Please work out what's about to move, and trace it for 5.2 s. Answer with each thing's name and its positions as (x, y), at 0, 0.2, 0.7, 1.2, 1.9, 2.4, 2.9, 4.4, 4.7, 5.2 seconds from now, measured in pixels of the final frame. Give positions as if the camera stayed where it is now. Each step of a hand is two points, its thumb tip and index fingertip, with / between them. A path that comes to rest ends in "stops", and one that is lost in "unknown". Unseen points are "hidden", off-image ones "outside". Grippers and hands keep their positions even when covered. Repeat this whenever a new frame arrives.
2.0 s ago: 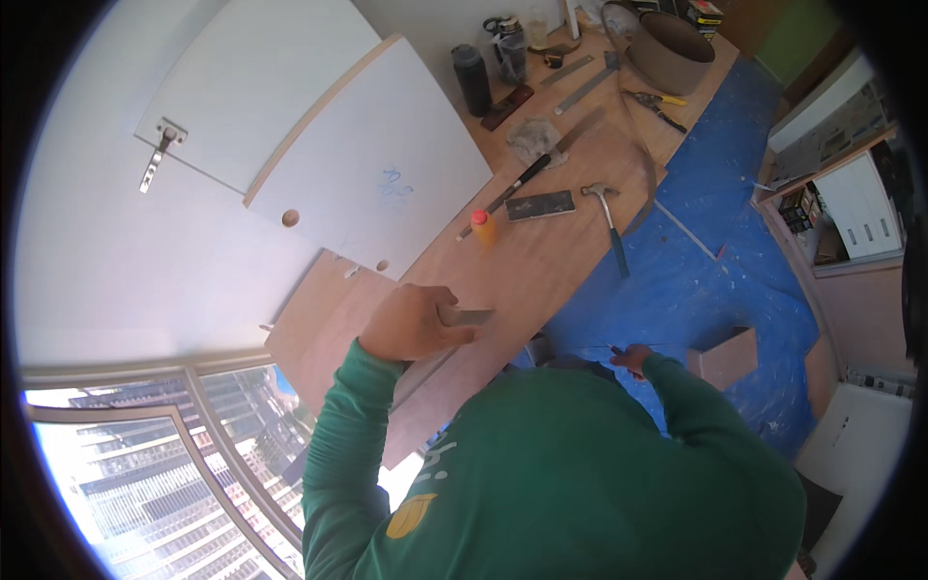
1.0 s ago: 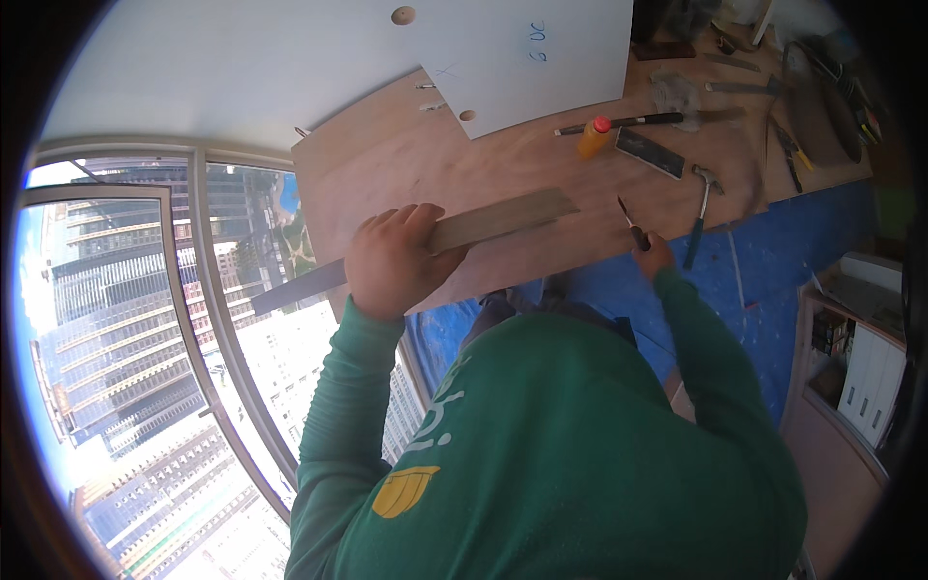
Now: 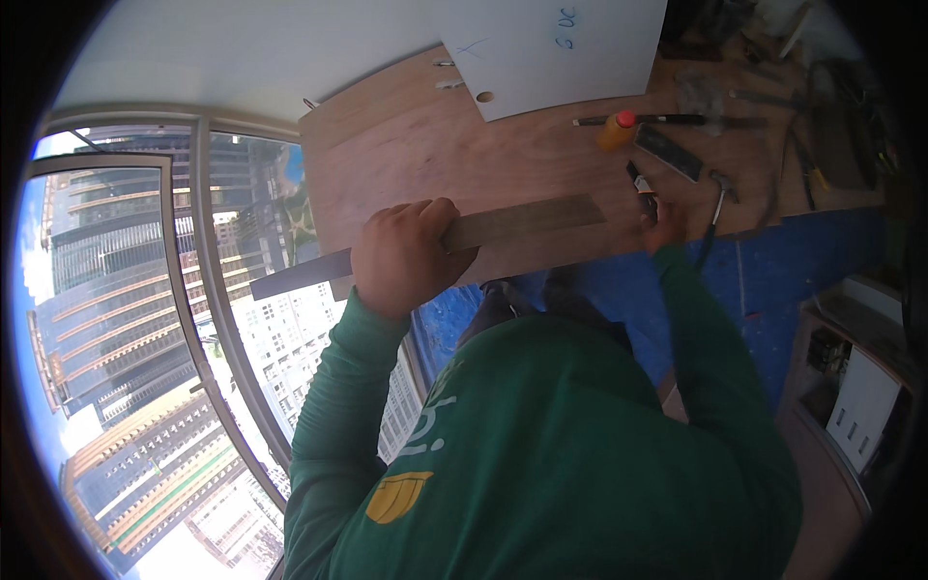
brown and white cabinet door panel: (467, 232) (465, 205) (482, 191) (430, 206) (433, 153) (382, 145) (396, 127) (477, 211) (472, 212) (451, 216)
left hand: (466, 245)/(447, 229) (464, 220)/(435, 210) (469, 193)/(447, 158) (316, 242)/(253, 223) (325, 193)/(330, 206) (243, 206)/(262, 238) (259, 219)/(270, 218) (437, 217)/(428, 198) (440, 212)/(427, 218) (422, 230)/(425, 205)
right hand: (645, 217)/(658, 198) (633, 239)/(642, 221) (550, 206)/(563, 168) (539, 194)/(543, 171) (547, 112)/(562, 107) (537, 45)/(544, 46) (559, 70)/(556, 54) (663, 198)/(678, 182) (694, 221)/(708, 224) (711, 229)/(706, 228)

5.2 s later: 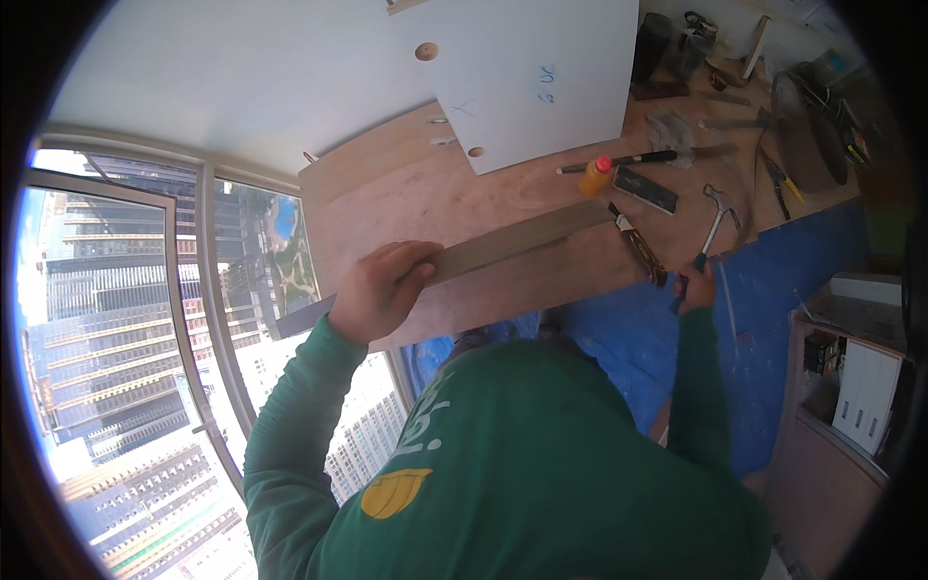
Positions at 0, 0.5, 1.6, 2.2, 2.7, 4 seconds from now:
brown and white cabinet door panel: (457, 261) (423, 288) (435, 281) (425, 288) (423, 292) (421, 278)
claw hammer with teal grip: (709, 239) (551, 235) (327, 300) (591, 216) (444, 258) (660, 244)
left hand: (432, 274)/(433, 252) (363, 313)/(372, 273) (369, 322)/(357, 304) (362, 319)/(353, 304) (367, 324)/(358, 307) (364, 306)/(356, 292)
right hand: (691, 255)/(687, 255) (602, 260)/(587, 276) (405, 314)/(426, 342) (622, 235)/(627, 275) (507, 278)/(529, 312) (681, 253)/(668, 281)

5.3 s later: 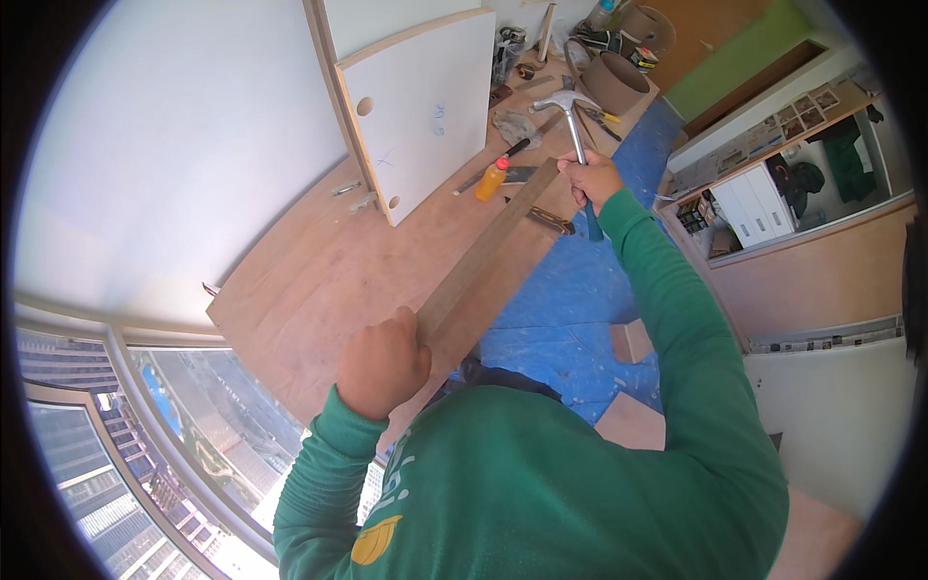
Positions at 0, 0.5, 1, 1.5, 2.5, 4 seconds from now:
brown and white cabinet door panel: (461, 287) (459, 288) (461, 288) (457, 289) (455, 282) (413, 317)
claw hammer with teal grip: (580, 152) (584, 155) (610, 174) (595, 160) (590, 193) (412, 348)
left hand: (415, 347)/(400, 336) (416, 345)/(400, 335) (416, 344)/(400, 334) (414, 341)/(399, 332) (432, 336)/(437, 279) (387, 371)/(374, 343)
right hand: (557, 163)/(559, 162) (560, 156)/(569, 161) (614, 183)/(609, 185) (601, 172)/(599, 172) (594, 204)/(594, 212) (416, 366)/(443, 376)

